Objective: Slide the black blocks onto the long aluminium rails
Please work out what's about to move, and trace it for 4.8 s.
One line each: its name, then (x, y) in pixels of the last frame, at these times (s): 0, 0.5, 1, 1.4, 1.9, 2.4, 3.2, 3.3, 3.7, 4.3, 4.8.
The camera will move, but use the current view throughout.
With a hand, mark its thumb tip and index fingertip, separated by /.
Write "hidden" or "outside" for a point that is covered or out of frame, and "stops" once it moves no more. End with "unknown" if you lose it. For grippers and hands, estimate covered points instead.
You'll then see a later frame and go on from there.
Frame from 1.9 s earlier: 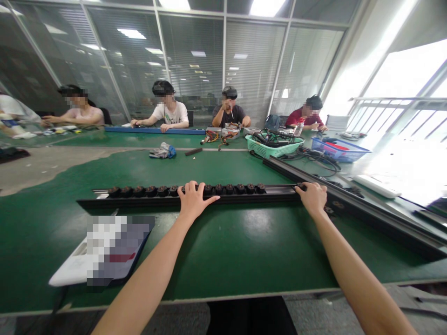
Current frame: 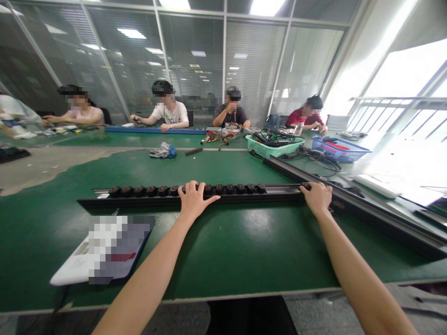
black socket block: (309, 188) (311, 187) (312, 187) (312, 187) (313, 188) (314, 188) (314, 188) (314, 188) (315, 188) (318, 188) (320, 189)
right hand: (302, 186)/(307, 186) (304, 186)/(308, 186) (305, 186)/(309, 186) (305, 186)/(310, 186) (306, 186)/(311, 186) (307, 186)/(311, 186) (307, 186)/(312, 186) (307, 186)/(313, 186) (308, 186)/(313, 186) (311, 186)/(316, 188) (312, 185)/(318, 189)

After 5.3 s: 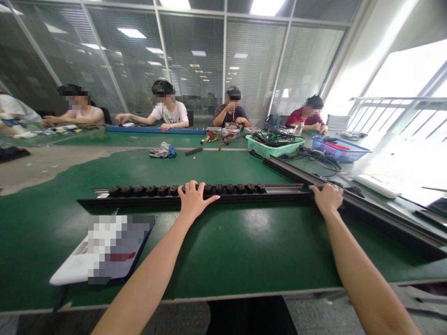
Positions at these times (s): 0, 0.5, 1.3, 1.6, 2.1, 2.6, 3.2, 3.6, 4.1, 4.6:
black socket block: (321, 189) (320, 189) (329, 197) (330, 199) stops
right hand: (313, 186)/(320, 189) (316, 185)/(318, 184) (324, 199)/(320, 196) unknown

